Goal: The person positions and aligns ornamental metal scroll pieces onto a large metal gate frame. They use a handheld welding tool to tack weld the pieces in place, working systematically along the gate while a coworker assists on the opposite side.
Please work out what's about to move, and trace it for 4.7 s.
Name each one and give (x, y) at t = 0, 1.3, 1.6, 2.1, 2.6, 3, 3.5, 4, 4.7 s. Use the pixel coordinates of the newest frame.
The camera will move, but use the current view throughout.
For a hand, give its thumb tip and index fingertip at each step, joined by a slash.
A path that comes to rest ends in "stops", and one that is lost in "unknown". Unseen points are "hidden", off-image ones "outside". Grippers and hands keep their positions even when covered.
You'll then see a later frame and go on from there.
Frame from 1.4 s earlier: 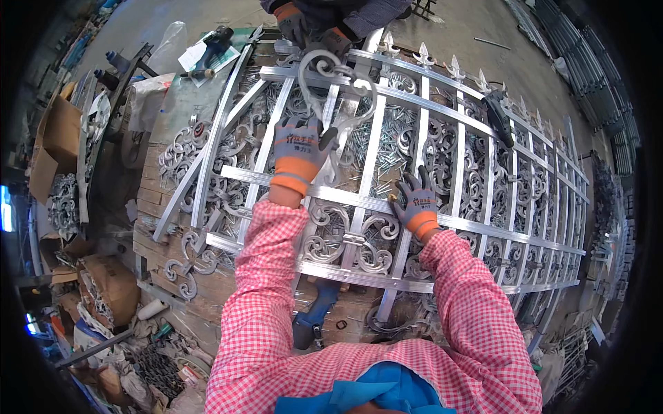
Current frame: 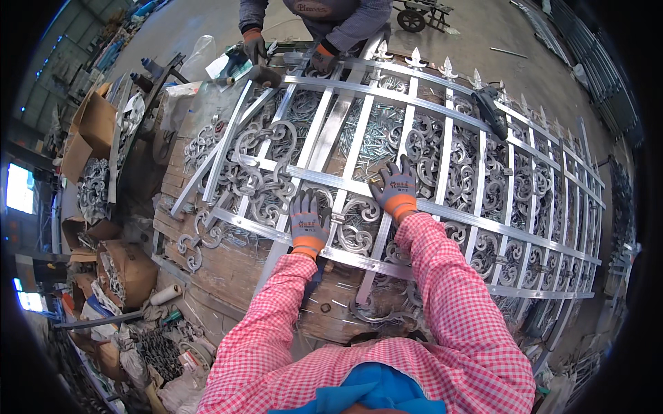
left hand: (328, 215)/(313, 196) (317, 213)/(312, 197) (317, 213)/(307, 198) (313, 214)/(307, 197) (314, 213)/(306, 204) (310, 211)/(304, 196) (312, 212)/(306, 198) (323, 211)/(312, 195) (325, 210)/(314, 195)
right hand: (373, 186)/(381, 169) (366, 185)/(377, 168) (365, 185)/(377, 170) (363, 185)/(375, 171) (364, 185)/(376, 169) (361, 185)/(372, 169) (436, 228)/(450, 207) (446, 248)/(462, 226) (445, 248)/(461, 228)

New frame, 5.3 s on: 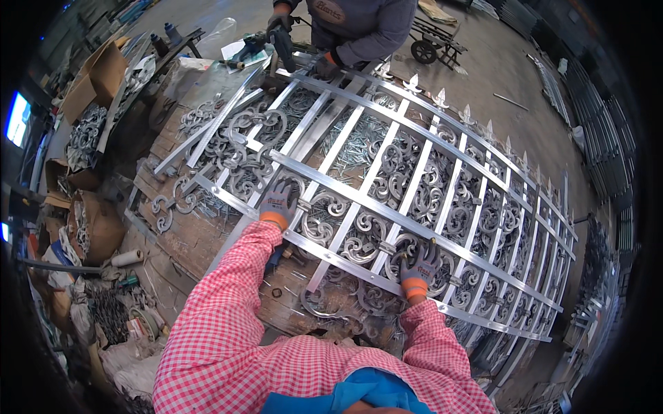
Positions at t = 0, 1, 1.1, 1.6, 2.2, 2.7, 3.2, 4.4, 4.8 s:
large heart-shaped metal scroll ornament: (252, 141) (252, 141) (252, 141) (252, 141) (252, 141) (254, 138) (251, 133) (316, 118) (312, 119)
left hand: (295, 201)/(288, 185) (294, 201)/(287, 184) (294, 201)/(287, 184) (293, 201)/(286, 185) (295, 201)/(287, 185) (273, 168)/(244, 152) (260, 160)/(234, 150) (312, 137)/(295, 116) (310, 142)/(294, 121)

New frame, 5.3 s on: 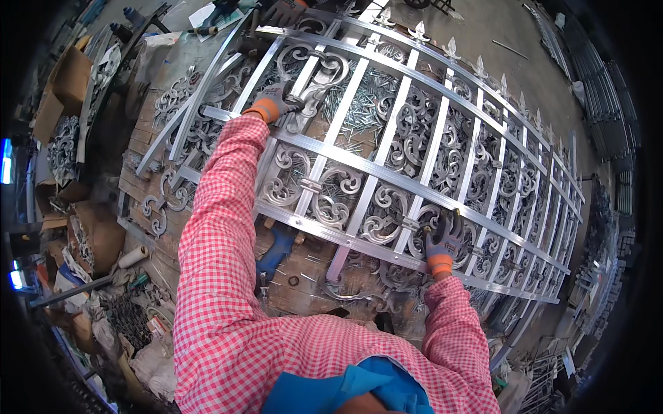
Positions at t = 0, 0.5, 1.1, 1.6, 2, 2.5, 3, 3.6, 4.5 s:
left hand: (300, 107)/(288, 85) (299, 107)/(293, 82) (299, 107)/(296, 80) (289, 108)/(288, 87) (284, 106)/(287, 89) (281, 110)/(272, 92) (288, 112)/(273, 89) stops
right hand: (427, 234)/(446, 212) (428, 236)/(447, 214) (430, 236)/(448, 215) (430, 236)/(448, 215) (431, 235)/(449, 215) (436, 237)/(452, 218) (315, 132)/(324, 124) (312, 122)/(321, 124) (312, 122)/(322, 122)

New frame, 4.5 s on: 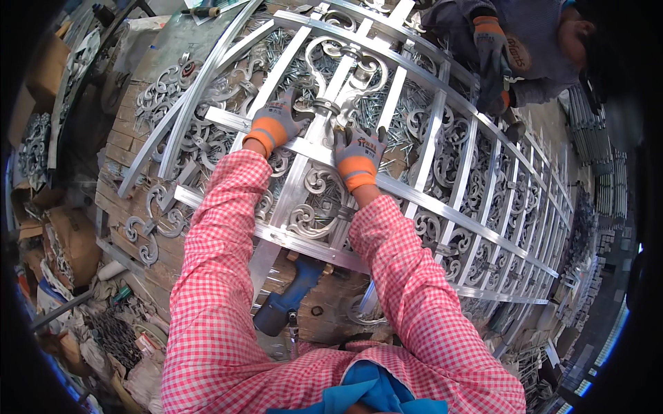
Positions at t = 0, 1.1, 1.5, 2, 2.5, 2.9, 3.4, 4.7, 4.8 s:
large heart-shaped metal scroll ornament: (340, 81) (342, 78) (339, 78) (326, 80) (322, 82) (330, 83) (336, 85) (332, 79) (331, 75)
mallet with wooden handle: (514, 129) (514, 129) (514, 129) (518, 132) (511, 161) (504, 185) (478, 213) (355, 87) (347, 92)
left hand: (309, 122)/(288, 87) (315, 118)/(293, 88) (303, 118)/(293, 89) (290, 120)/(282, 98) (286, 120)/(280, 97) (292, 122)/(284, 97) (304, 113)/(288, 84) (314, 111)/(294, 86) (312, 111)/(294, 87)
right hand: (338, 133)/(347, 134) (338, 133)/(349, 131) (331, 133)/(340, 133) (508, 139)/(514, 139) (501, 115)/(504, 110) (501, 175)/(501, 168) (482, 220)/(490, 211) (354, 122)/(366, 93) (352, 122)/(363, 93)

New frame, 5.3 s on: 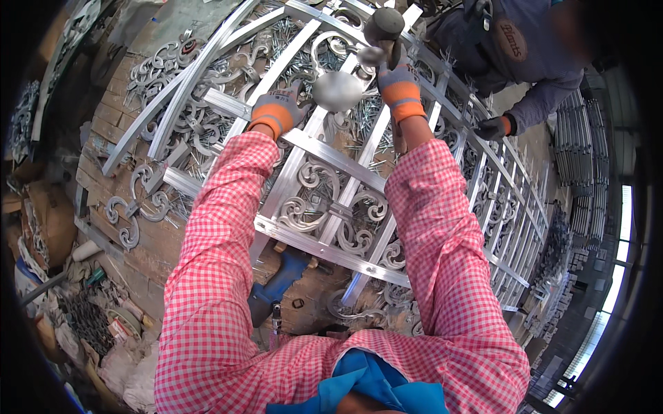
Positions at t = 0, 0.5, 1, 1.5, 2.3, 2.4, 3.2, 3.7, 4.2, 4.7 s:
mallet with wooden handle: (386, 34) (374, 47) (351, 95) (362, 84) (379, 45) (375, 43) (356, 95) (410, 243) (366, 331) (362, 306)
left hand: (305, 106)/(293, 80) (308, 107)/(294, 85) (308, 105)/(295, 82) (303, 105)/(291, 83) (305, 105)/(293, 87) (305, 106)/(294, 86) (302, 109)/(294, 84) (303, 103)/(297, 94) (324, 289)/(326, 279) (234, 269)/(226, 251)
right hand: (373, 60)/(390, 45) (371, 69)/(384, 55) (354, 121)/(364, 98) (349, 120)/(360, 94) (376, 56)/(390, 48) (373, 57)/(385, 49) (347, 124)/(365, 101) (395, 262)/(396, 246) (375, 344)/(378, 324) (371, 308)/(376, 293)

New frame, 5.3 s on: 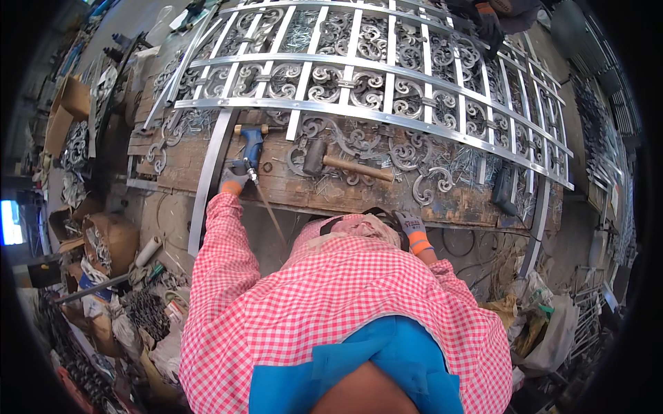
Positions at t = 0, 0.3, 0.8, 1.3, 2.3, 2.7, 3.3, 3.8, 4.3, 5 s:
dark corded electric drill: (504, 189) (504, 189) (504, 189) (501, 190) (569, 220) (632, 235) (585, 146) (563, 119) (558, 119) (566, 118)
left hand: (249, 175)/(229, 168) (240, 162)/(224, 161) (233, 159)/(224, 152) (276, 166)/(267, 154) (430, 166)/(435, 153) (484, 148)/(487, 134) (512, 123)/(511, 112) (513, 125)/(511, 117) stops
right hand: (393, 225)/(394, 212) (397, 227)/(400, 212) (446, 230)/(457, 223) (492, 209)/(501, 194) (546, 238)/(544, 230) (620, 260)/(616, 244) (575, 155)/(572, 148) (553, 125)/(550, 127) (549, 129)/(546, 128) (561, 131)/(556, 134)

